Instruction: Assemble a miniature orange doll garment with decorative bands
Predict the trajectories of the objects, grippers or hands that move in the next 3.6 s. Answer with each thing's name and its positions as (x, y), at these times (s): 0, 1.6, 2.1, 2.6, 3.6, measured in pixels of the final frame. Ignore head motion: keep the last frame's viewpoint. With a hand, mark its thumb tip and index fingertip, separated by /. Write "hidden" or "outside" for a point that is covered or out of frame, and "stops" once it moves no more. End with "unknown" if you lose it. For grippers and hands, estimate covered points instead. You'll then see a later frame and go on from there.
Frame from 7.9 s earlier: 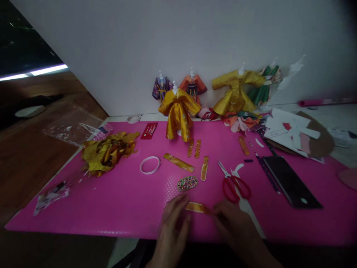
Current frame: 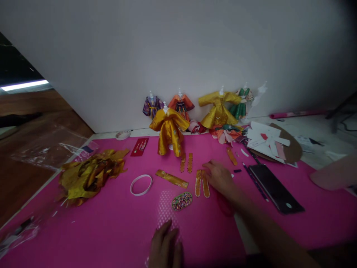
red-handled scissors: (224, 203) (224, 203) (224, 203) (227, 195) (256, 204)
right hand: (201, 173)/(202, 167) (191, 193)/(191, 177) (191, 192)/(190, 176) (221, 192)/(222, 192) (245, 207)/(240, 197)

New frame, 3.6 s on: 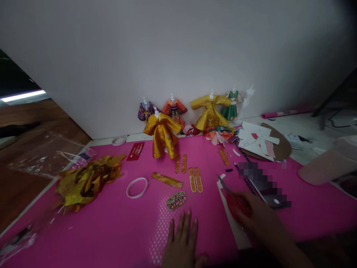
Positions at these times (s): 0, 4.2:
right hand: (235, 205)/(232, 197) (177, 148)/(175, 142)

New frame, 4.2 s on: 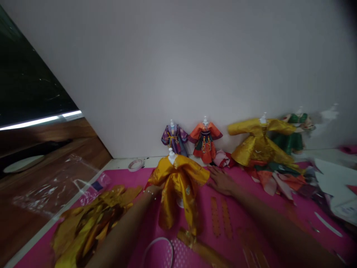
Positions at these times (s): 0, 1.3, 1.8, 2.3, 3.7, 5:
right hand: (207, 183)/(205, 173) (235, 223)/(231, 212) unknown

